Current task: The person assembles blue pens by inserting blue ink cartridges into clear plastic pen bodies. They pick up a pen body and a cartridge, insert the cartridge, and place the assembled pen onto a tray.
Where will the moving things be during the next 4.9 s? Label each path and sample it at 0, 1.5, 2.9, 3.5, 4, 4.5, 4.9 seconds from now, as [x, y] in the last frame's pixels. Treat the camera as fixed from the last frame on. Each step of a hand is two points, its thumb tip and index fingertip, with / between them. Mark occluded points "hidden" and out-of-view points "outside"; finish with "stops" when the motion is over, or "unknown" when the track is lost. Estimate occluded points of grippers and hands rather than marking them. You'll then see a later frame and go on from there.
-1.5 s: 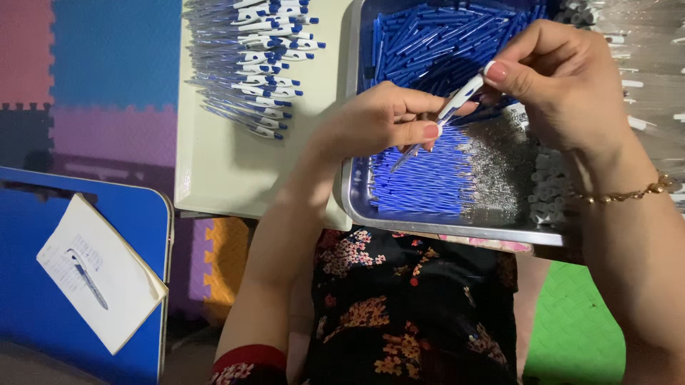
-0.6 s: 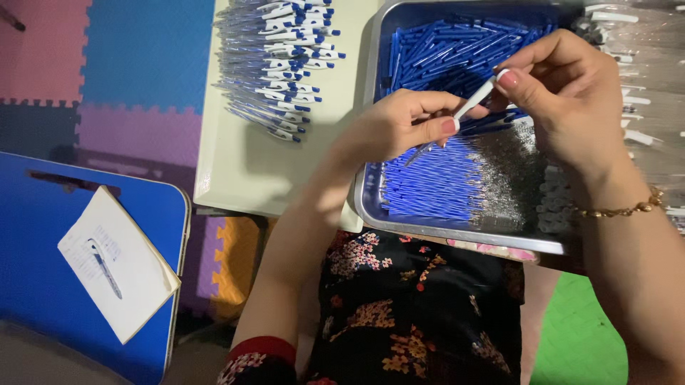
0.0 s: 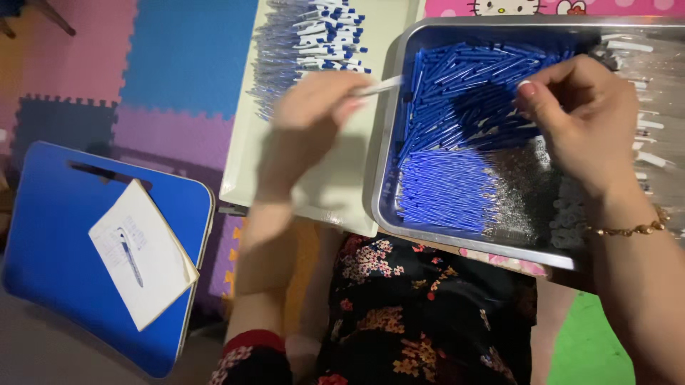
bunch of clear pen bodies: hidden hidden outside outside [474, 76] stops
thin blue ink cartridge: hidden hidden hidden hidden outside [643, 19] [645, 28]
left hand: [358, 100]/[367, 84] [469, 102]/[464, 88] outside/[681, 177] [605, 132]/outside [447, 86]/[468, 31] [465, 99]/[481, 91] [467, 103]/[481, 89]
right hand: [521, 81]/[531, 93] [457, 164]/[465, 166] unknown

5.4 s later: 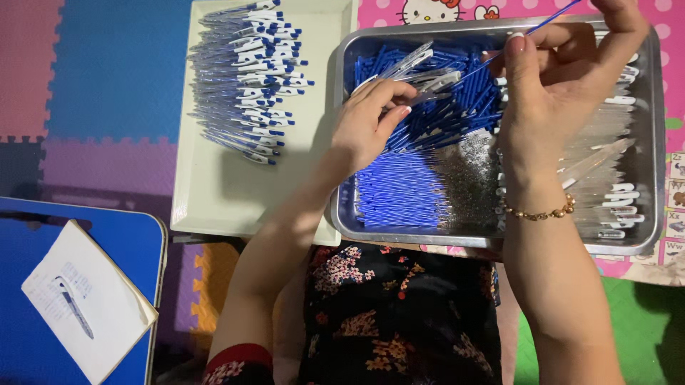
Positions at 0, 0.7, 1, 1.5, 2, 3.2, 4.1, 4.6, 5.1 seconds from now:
clear pen body with white clip: [414, 97] [417, 97] [416, 96] [404, 86] [409, 89] [416, 119] [418, 123] [418, 124] [412, 102]
thin blue ink cartridge: [518, 40] [515, 37] [525, 37] [542, 38] hidden hidden [541, 96] [504, 108] hidden
left hand: [406, 110]/[414, 94] [405, 111]/[414, 97] [404, 111]/[412, 95] [396, 103]/[399, 86] [398, 105]/[405, 92] [412, 126]/[420, 115] [413, 127]/[422, 118] [412, 127]/[421, 119] [408, 117]/[412, 103]
right hand: [520, 30]/outside [508, 32]/[570, 6] [476, 40]/[501, 33] [594, 26]/[573, 14] [447, 173]/[454, 168] [481, 94]/[495, 92] [639, 81]/[585, 59] [588, 86]/[545, 73] [472, 108]/[467, 62]

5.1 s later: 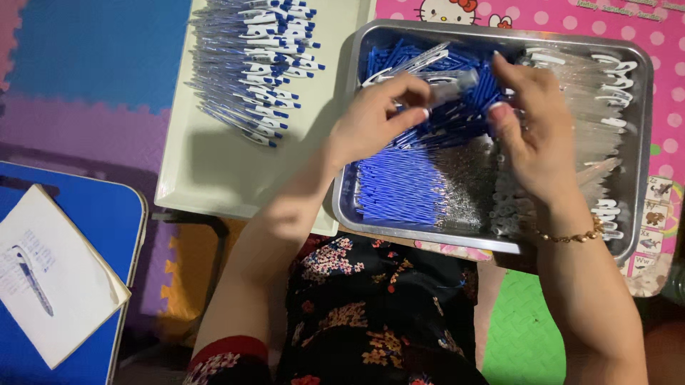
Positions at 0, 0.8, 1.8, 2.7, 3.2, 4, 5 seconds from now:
clear pen body with white clip: [430, 98] [408, 73] [431, 100] [431, 104] [426, 109] [427, 103] [302, 79]
dark blue pen plunger: hidden [489, 60] [501, 60] [484, 67] [475, 72] [472, 70] hidden
left hand: [424, 113]/[430, 99] [414, 99]/[414, 83] [418, 113]/[432, 91] [419, 117]/[434, 93] [419, 120]/[433, 96] [417, 115]/[433, 88] [331, 78]/[341, 75]
right hand: [494, 110]/[493, 64] [492, 64]/[494, 58] [515, 51]/[536, 50] [489, 60]/[511, 60] [479, 68]/[493, 76] [480, 66]/[487, 62] [462, 91]/[464, 87]

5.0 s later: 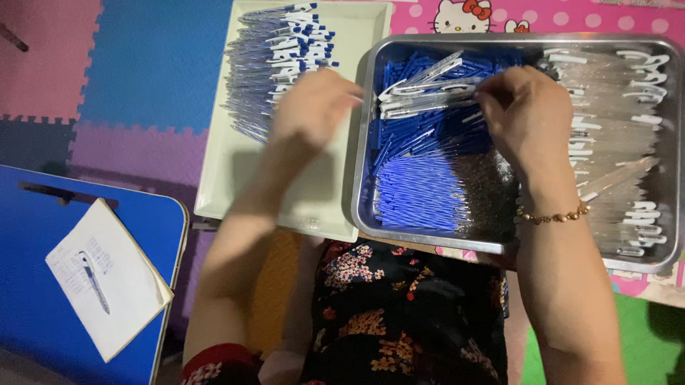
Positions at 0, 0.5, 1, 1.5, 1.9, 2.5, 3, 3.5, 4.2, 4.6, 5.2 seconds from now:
clear pen body with white clip: [428, 109] [436, 103] [435, 105] [414, 123] [413, 124] [401, 111] [394, 107] [394, 107] [413, 123] stops
dark blue pen plunger: hidden hidden hidden hidden hidden hidden [442, 126] [472, 105] [535, 60] [521, 63] [473, 80]
thin blue ink cartridge: hidden hidden hidden hidden hidden hidden hidden [418, 167] [519, 64] [512, 65] hidden
left hand: [348, 93]/[358, 90] [406, 107]/[406, 102] [394, 82]/[405, 70] [433, 124]/[437, 80] [430, 124]/[434, 82] [414, 104]/[427, 81] [406, 92]/[418, 74] [407, 94]/[419, 76] [429, 125]/[442, 95] stops
right hand: [479, 97]/[481, 93] [480, 160]/[477, 155] [477, 160]/[481, 154] [465, 94]/[475, 87] [448, 106]/[456, 99] [446, 127]/[446, 113] [451, 140]/[441, 123] [419, 172]/[420, 159] [515, 70]/[519, 65] [505, 72]/[510, 71] [464, 94]/[466, 87]

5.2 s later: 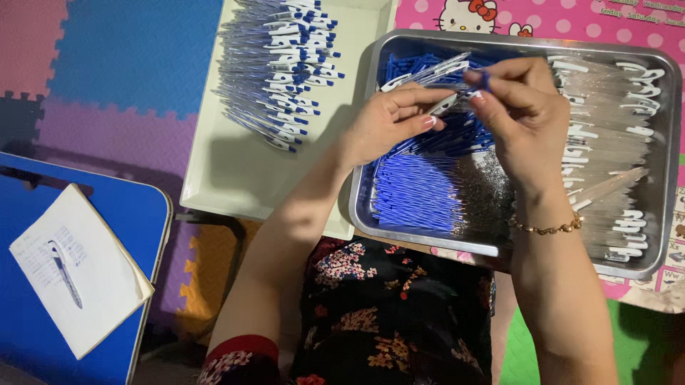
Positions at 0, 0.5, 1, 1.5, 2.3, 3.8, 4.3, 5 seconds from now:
clear pen body with white clip: [417, 120] [420, 121] [424, 121] [430, 113] [447, 106] hidden hidden hidden
dark blue pen plunger: [484, 79] [503, 80] [485, 85] [482, 84] [501, 78] hidden hidden hidden
left hand: [434, 123]/[450, 92] [434, 125]/[452, 93] [440, 126]/[455, 93] [438, 121]/[446, 71] [436, 118]/[448, 97] [388, 114]/[395, 106] [428, 164]/[423, 164] [421, 112]/[415, 106]
right hand: [474, 93]/[476, 86] [502, 79]/[524, 54] [476, 84]/[489, 68] [478, 82]/[478, 75] [507, 70]/[504, 75] [477, 174]/[486, 168] [480, 173]/[485, 170] [424, 168]/[427, 157]

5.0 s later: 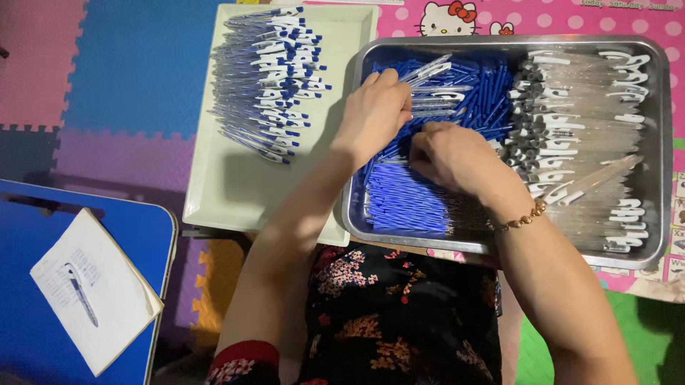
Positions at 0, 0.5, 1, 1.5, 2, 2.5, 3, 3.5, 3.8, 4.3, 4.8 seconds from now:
clear pen body with white clip: [412, 91] [417, 99] [403, 74] [397, 96] [411, 109] [415, 122] [421, 135] [421, 136] [423, 137] [420, 129] [426, 120]
thin blue ink cartridge: [412, 163] [456, 135] [475, 150] [473, 153] [487, 151] [492, 137] [497, 129] [483, 127] [485, 127] [490, 125] hidden
left hand: [408, 116]/[402, 111] [410, 117]/[407, 109] [388, 92]/[416, 70] [411, 96]/[409, 84] [422, 113]/[423, 102] [426, 126]/[430, 115] [437, 143]/[438, 124] [438, 134]/[424, 139] [438, 133]/[420, 140] [435, 126]/[422, 133] [447, 126]/[442, 117]
right hand: [416, 170]/[419, 159] [462, 139]/[447, 127] [470, 162]/[474, 153] [464, 165]/[474, 161] [468, 168]/[476, 157] [472, 147]/[468, 147] [471, 140]/[462, 131] [452, 135]/[461, 129] [452, 131]/[459, 120] [451, 130]/[451, 122] [454, 129]/[453, 116]

